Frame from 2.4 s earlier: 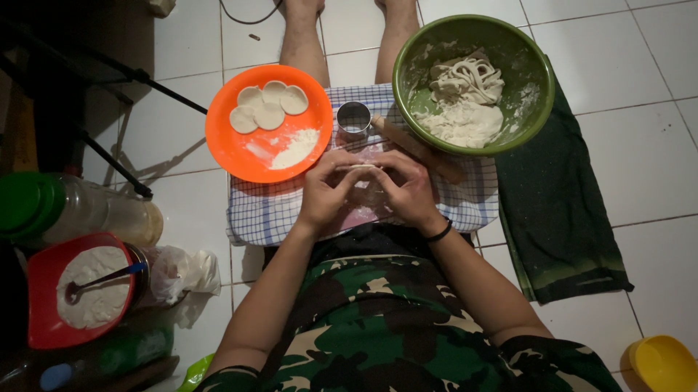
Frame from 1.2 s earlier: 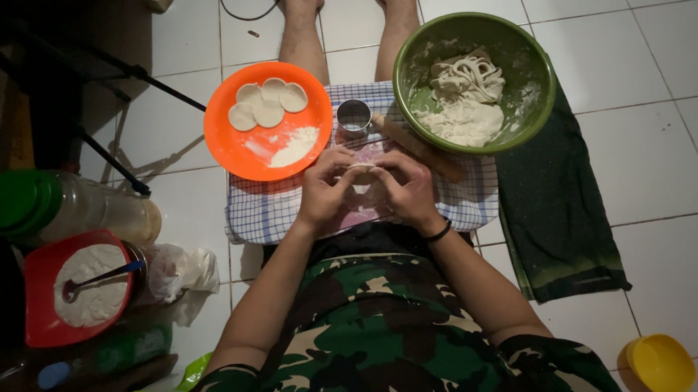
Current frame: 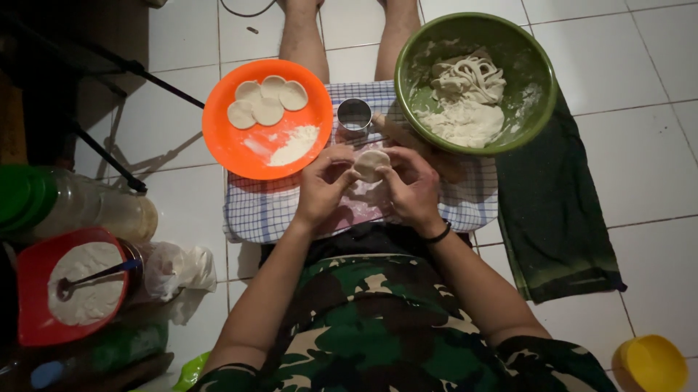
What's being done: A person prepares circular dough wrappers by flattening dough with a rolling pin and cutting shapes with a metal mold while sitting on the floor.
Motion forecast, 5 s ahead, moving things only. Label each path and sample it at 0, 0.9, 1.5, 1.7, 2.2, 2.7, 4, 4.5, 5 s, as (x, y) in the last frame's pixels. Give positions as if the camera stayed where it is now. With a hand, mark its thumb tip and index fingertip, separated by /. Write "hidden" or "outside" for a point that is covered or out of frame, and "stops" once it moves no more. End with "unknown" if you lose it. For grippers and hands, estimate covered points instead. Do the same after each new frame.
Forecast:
flat round dough piece: (371, 166) (368, 174) (361, 173) (365, 163) (359, 169) (373, 167) (371, 169) (371, 160) (357, 170)
left hand: (364, 172)/(357, 159) (377, 185)/(369, 162) (367, 175)/(365, 165) (365, 169)/(363, 161) (350, 162)/(348, 154) (364, 174)/(360, 162) (368, 176)/(356, 147) (357, 166)/(347, 144) (359, 169)/(346, 143)
right hand: (373, 168)/(382, 150) (370, 177)/(373, 150) (363, 179)/(363, 173) (369, 173)/(372, 172) (363, 183)/(368, 168) (384, 159)/(378, 159) (367, 177)/(370, 157) (365, 176)/(373, 157) (363, 186)/(363, 172)

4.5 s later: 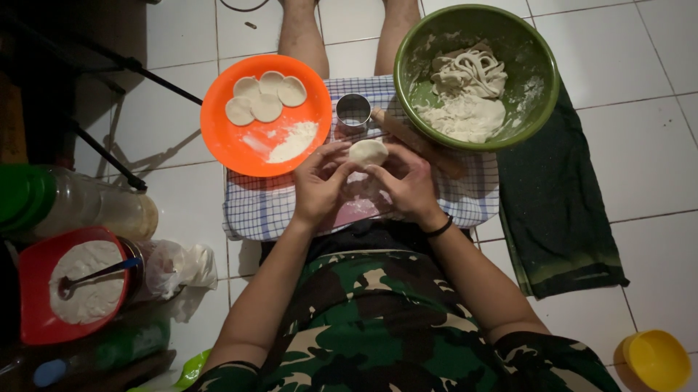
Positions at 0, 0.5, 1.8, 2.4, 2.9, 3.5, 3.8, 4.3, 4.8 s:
flat round dough piece: (368, 154) (354, 164) (362, 157) (361, 154) (367, 165) (361, 166) (362, 167) (361, 173) (361, 163)
left hand: (354, 161)/(343, 138) (355, 163)/(341, 137) (352, 160)/(348, 159) (352, 156)/(350, 147) (364, 172)/(356, 145) (348, 157)/(345, 149) (358, 171)/(353, 147) (353, 163)/(347, 152) (350, 158)/(348, 152)
right hand: (362, 170)/(369, 150) (359, 180)/(359, 167) (367, 159)/(369, 143) (365, 158)/(368, 153) (375, 155)/(375, 150) (362, 164)/(365, 155) (370, 164)/(372, 159) (366, 167)/(370, 162) (359, 170)/(364, 143)

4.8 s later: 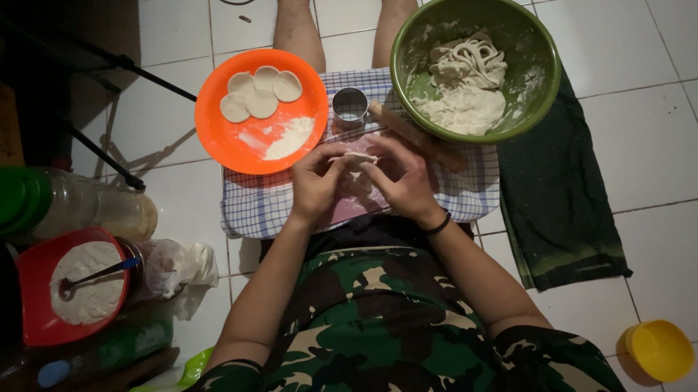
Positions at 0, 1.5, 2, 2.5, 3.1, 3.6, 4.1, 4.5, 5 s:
left hand: (349, 154)/(347, 147) (344, 153)/(343, 151) (354, 160)/(350, 154) (361, 167)/(355, 145) (346, 155)/(346, 153) (343, 156)/(342, 148) (358, 161)/(354, 145) (359, 161)/(357, 154) (349, 156)/(347, 147)
right hand: (359, 166)/(363, 139) (356, 168)/(355, 147) (368, 161)/(371, 157) (367, 162)/(370, 160) (360, 166)/(364, 160) (359, 169)/(359, 149) (369, 156)/(370, 151) (361, 165)/(360, 154) (368, 160)/(369, 140)

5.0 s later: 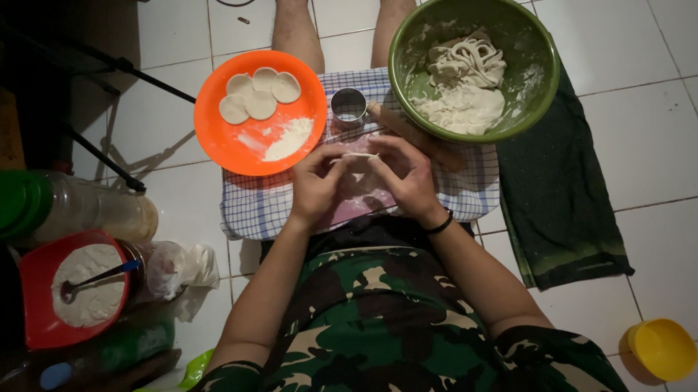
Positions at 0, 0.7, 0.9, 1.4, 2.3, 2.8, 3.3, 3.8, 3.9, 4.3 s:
left hand: (347, 157)/(345, 148) (350, 158)/(346, 149) (356, 162)/(353, 155) (351, 157)/(347, 146) (349, 157)/(338, 140) (364, 164)/(347, 133) (356, 156)/(353, 149) (351, 158)/(345, 144) (350, 156)/(347, 148) (353, 162)/(348, 153)
right hand: (367, 161)/(367, 142) (367, 157)/(367, 145) (360, 163)/(361, 150) (366, 157)/(369, 135) (361, 167)/(360, 154) (362, 162)/(363, 161) (362, 169)/(364, 142) (368, 160)/(368, 152) (365, 166)/(365, 147) (365, 170)/(365, 156)

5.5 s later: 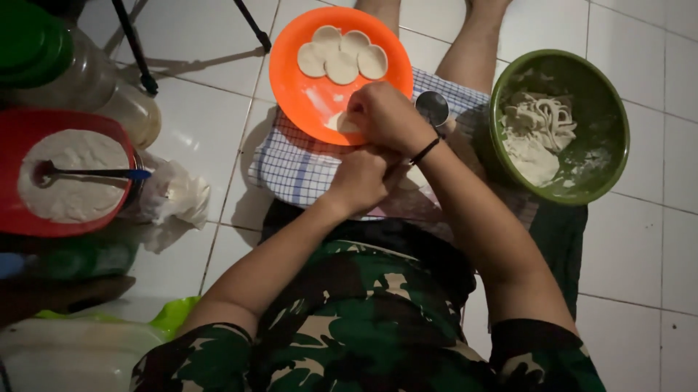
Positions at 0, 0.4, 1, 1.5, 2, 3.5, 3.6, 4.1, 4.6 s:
left hand: (403, 168)/(400, 162) (390, 168)/(404, 152) (401, 162)/(408, 152) (397, 158)/(407, 153) (398, 155)/(407, 151) (391, 176)/(389, 169) (393, 174)/(393, 166) (400, 159)/(407, 141) (398, 157)/(407, 140)
right hand: (358, 118)/(359, 117) (385, 107)/(380, 103) (427, 156)/(422, 153) (397, 207)/(400, 176) (402, 190)/(404, 165) (381, 126)/(386, 127) (386, 131)/(384, 130) (408, 195)/(404, 167) (397, 192)/(405, 158)

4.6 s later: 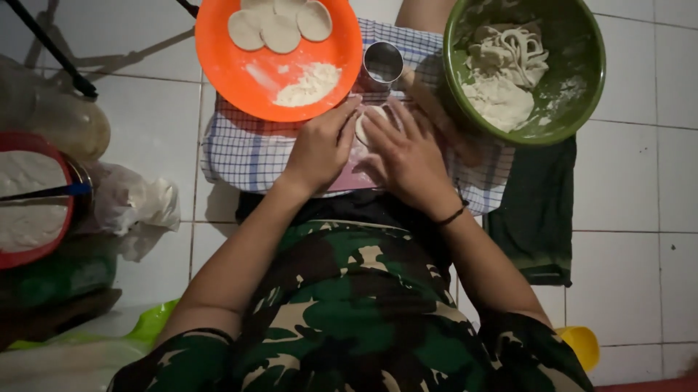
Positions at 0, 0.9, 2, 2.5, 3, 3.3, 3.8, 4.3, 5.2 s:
flat round dough piece: (371, 124) (374, 124) (374, 124) (374, 124) (379, 130) (385, 146) (406, 158) stops
wooden rolling pin: (440, 117) (440, 117) (440, 117) (440, 117) (435, 113) (431, 112) (388, 133) (382, 129) (384, 136)
left hand: (354, 121)/(361, 100) (354, 121)/(365, 109) (360, 125)/(370, 118) (359, 128)/(369, 118) (368, 136)/(372, 122) (369, 145)/(374, 131) (349, 130)/(355, 122) (370, 128)/(363, 125) (373, 139)/(361, 141)
right hand: (361, 159)/(363, 121) (483, 111)/(497, 103) (465, 162)/(466, 154) (459, 162)/(459, 155) (441, 147)/(457, 148) (436, 148)/(448, 139) (421, 163)/(410, 141) (399, 144)/(395, 129) (402, 137)/(402, 129)

